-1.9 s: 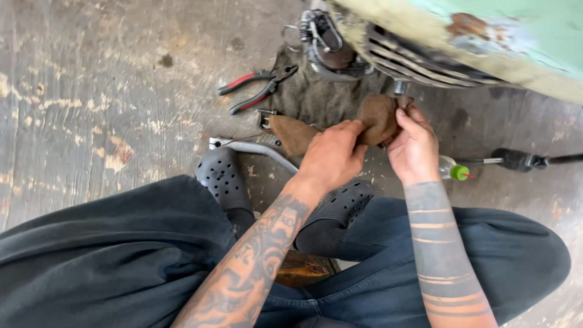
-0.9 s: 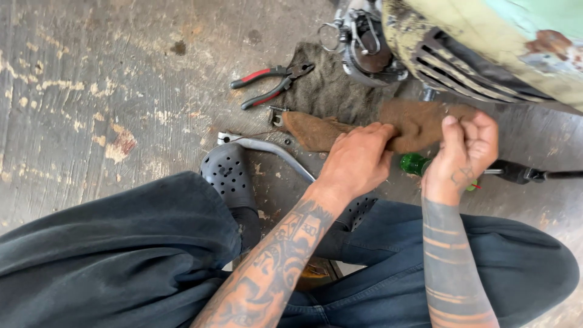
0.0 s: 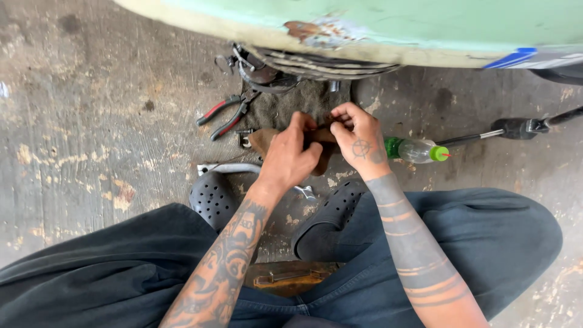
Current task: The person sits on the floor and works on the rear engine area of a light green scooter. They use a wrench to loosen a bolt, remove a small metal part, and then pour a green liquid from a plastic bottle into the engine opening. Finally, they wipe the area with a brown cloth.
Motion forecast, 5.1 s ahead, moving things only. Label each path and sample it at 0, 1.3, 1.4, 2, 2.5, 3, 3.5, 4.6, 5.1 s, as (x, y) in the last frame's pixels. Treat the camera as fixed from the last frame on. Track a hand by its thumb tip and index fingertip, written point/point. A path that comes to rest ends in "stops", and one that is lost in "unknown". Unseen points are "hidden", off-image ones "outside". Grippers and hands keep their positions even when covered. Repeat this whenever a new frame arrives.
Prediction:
brown cloth: (314, 146) (210, 136) (209, 131) (185, 121) (188, 127) stops
left hand: (316, 149)/(311, 128) (192, 131)/(178, 126) (186, 123)/(169, 121) (211, 131)/(198, 120) (342, 121)/(331, 91) (342, 103)/(329, 77) (336, 102)/(328, 86) (343, 86)/(336, 86) (342, 93)/(331, 84)
right hand: (335, 126)/(332, 117) (334, 153)/(330, 147) (327, 155)/(322, 149) (322, 180)/(321, 174) (364, 138)/(363, 122) (348, 113)/(353, 80) (342, 112)/(345, 83) (338, 105)/(348, 77) (337, 104)/(351, 72)

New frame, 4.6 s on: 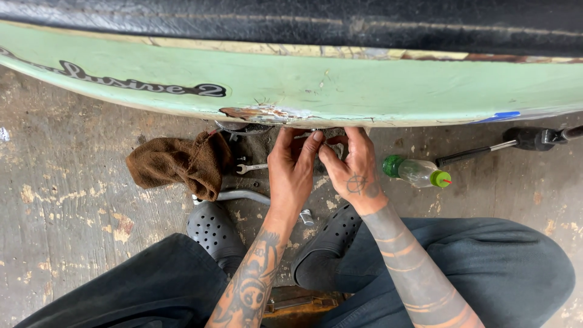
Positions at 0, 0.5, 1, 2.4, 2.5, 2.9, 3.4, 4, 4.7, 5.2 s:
left hand: (321, 131)/(316, 126) (323, 134)/(313, 121) (317, 132)/(307, 121) (304, 125)/(312, 125) (305, 124)/(312, 129) (307, 117)/(312, 126) (307, 119)/(318, 123) (309, 122)/(317, 123) (312, 124)/(317, 128) (312, 126)/(313, 130)
right hand: (322, 143)/(331, 111) (321, 140)/(335, 105) (319, 142)/(328, 109) (327, 153)/(330, 106) (326, 154)/(330, 106) (324, 150)/(328, 118) (320, 152)/(324, 113) (322, 149)/(323, 114) (327, 133)/(330, 124) (324, 129)/(331, 129)

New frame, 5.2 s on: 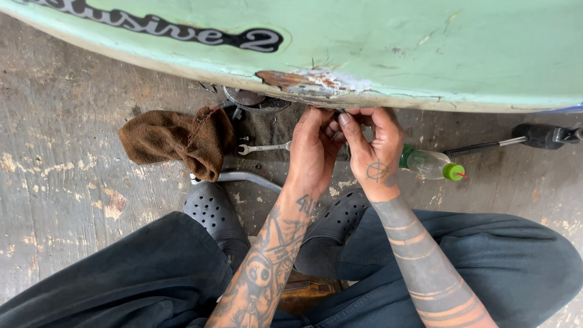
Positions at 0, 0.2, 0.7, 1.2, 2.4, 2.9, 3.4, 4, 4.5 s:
small metal washer: hidden (340, 108) (337, 108) (357, 107) (343, 115) (336, 136) (427, 222) outside outside
left hand: (330, 111)/(330, 115) (328, 109)/(328, 112) (312, 112)/(311, 124) (308, 121)/(306, 123) (295, 114)/(301, 113) (244, 100)/(248, 94) (358, 259)/(360, 221) outside/(407, 316) outside/(400, 320)
right hand: (344, 114)/(349, 115) (346, 113)/(349, 112) (342, 113)/(347, 108) (364, 107)/(366, 104) (349, 113)/(350, 106) (341, 135)/(342, 127) (444, 237)/(445, 209) outside outside

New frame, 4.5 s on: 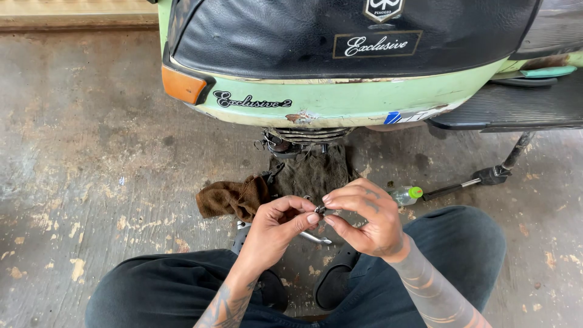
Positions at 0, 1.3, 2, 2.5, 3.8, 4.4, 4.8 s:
plastic bottle with green cap and red nozzle: (404, 196) (404, 196) (404, 196) (404, 196) (399, 213) (468, 185) (394, 186)
small metal washer: (321, 210) (318, 200) (319, 200) (308, 197) hidden (320, 196) (320, 196)
left hand: (313, 217)/(316, 212) (310, 204)/(312, 202) (316, 207)/(316, 205) (304, 199)/(304, 197) (323, 220)/(318, 220) (317, 205)/(308, 206) (276, 198)/(271, 198)
right hand: (326, 218)/(329, 206) (329, 195)/(332, 203) (324, 198)/(324, 199) (311, 198)/(312, 204) (378, 222)/(393, 209) (469, 216)/(450, 184) (403, 221)/(385, 179)

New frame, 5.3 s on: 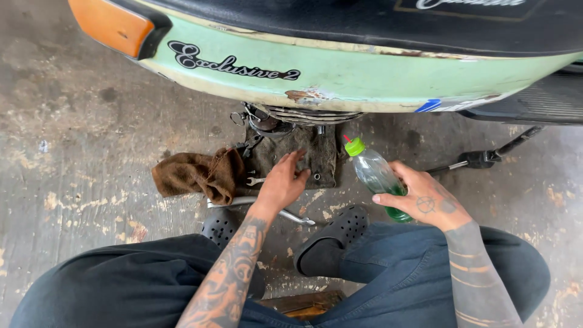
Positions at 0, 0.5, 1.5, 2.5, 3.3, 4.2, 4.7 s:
brown cloth: (199, 175) (199, 175) (199, 175) (192, 171) (272, 166) (328, 146) (308, 154)
plastic bottle with green cap and red nozzle: (378, 179) (371, 169) (370, 171) (396, 172) (401, 166) (396, 168) (396, 167)
left hand: (305, 173)/(303, 149) (309, 178)/(308, 159) (308, 178)/(306, 158) (226, 190)/(202, 166) (263, 148)/(258, 152) (314, 123)/(316, 122) (332, 135)/(319, 124)
right hand: (378, 200)/(384, 177) (368, 187)/(387, 180) (367, 187)/(387, 178) (383, 194)/(392, 165) (394, 189)/(401, 164) (391, 191)/(401, 166) (390, 192)/(402, 166)

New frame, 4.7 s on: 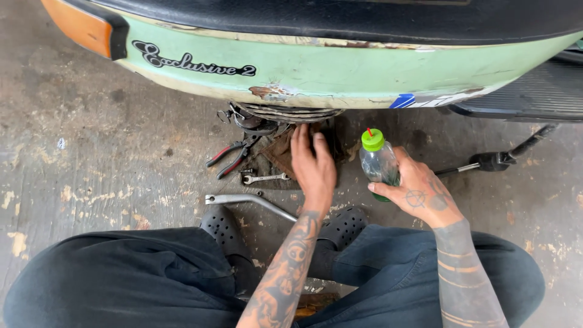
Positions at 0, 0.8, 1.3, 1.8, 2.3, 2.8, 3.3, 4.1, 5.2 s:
brown cloth: (287, 150) (280, 150) (265, 149) (269, 149) (248, 154) (259, 152) (253, 155) (259, 151) (260, 147)
plastic bottle with green cap and red nozzle: (379, 164) (374, 163) (375, 160) (375, 159) (370, 157) (376, 153) (382, 153) (387, 161) (388, 161)
left hand: (315, 133)/(304, 121) (306, 133)/(300, 124) (303, 149)/(302, 138) (295, 129)/(299, 119) (301, 143)/(299, 129) (295, 129)/(302, 117) (305, 135)/(307, 122) (314, 144)/(318, 133) (325, 137)/(333, 126)
right hand: (372, 190)/(387, 163) (364, 189)/(380, 163) (368, 185)/(379, 158) (366, 183)/(380, 156) (361, 182)/(374, 156) (367, 179)/(377, 157) (373, 177)/(384, 159) (384, 185)/(389, 160) (384, 185)/(390, 159)

